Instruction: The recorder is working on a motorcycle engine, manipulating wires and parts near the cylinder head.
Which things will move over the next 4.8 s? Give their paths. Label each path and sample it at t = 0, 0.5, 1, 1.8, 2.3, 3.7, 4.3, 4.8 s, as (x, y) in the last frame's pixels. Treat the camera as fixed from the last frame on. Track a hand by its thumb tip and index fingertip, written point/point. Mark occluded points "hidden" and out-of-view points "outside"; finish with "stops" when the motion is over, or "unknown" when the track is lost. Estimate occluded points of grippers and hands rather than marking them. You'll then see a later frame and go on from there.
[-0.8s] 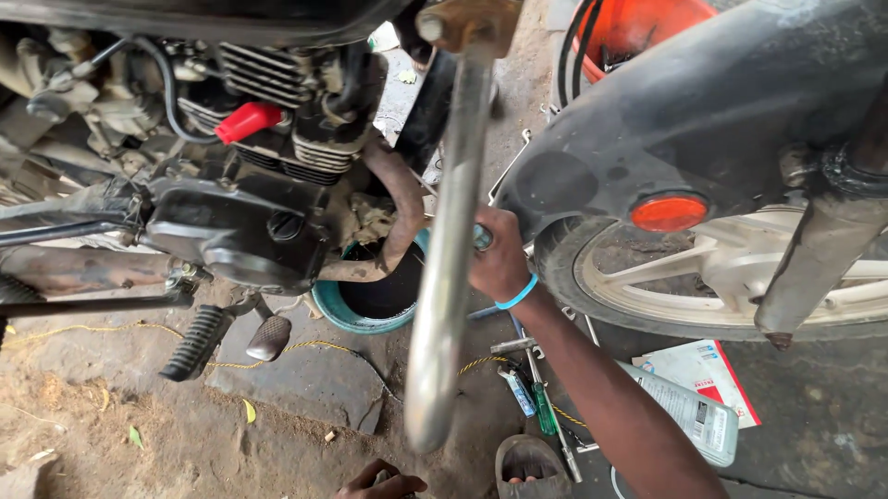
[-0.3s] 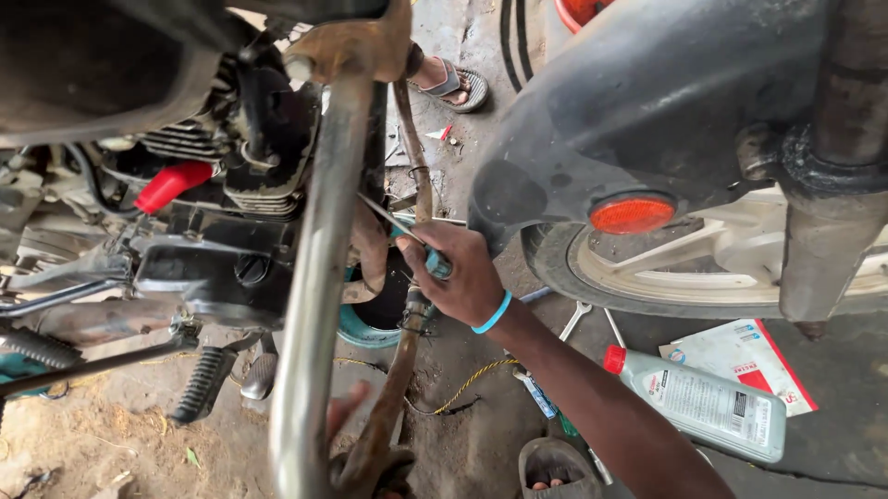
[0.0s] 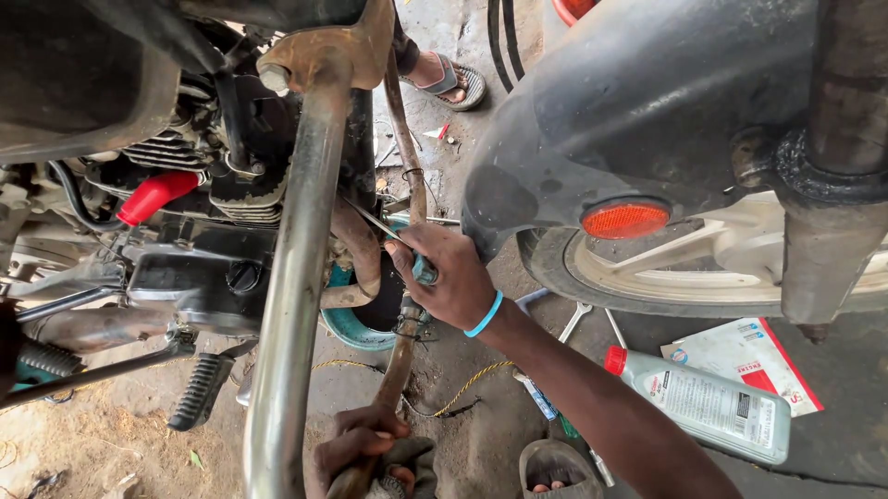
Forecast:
teal-handled screwdriver: (404, 249) (405, 244) (405, 244) (405, 245) (407, 243) (457, 241) (463, 236) (561, 333)
left hand: (417, 459)/(377, 435) (434, 465)/(391, 444) (431, 460)/(387, 442) (424, 472)/(378, 450) (406, 450)/(403, 443) (411, 445)/(433, 436) (429, 473)/(447, 438) (453, 452)/(404, 354)
right hand: (390, 250)/(396, 240) (392, 249)/(399, 242) (395, 251)/(400, 241) (386, 247)/(399, 249) (391, 242)/(404, 261) (416, 234)/(415, 247) (428, 231)/(427, 248) (568, 374)/(572, 341)

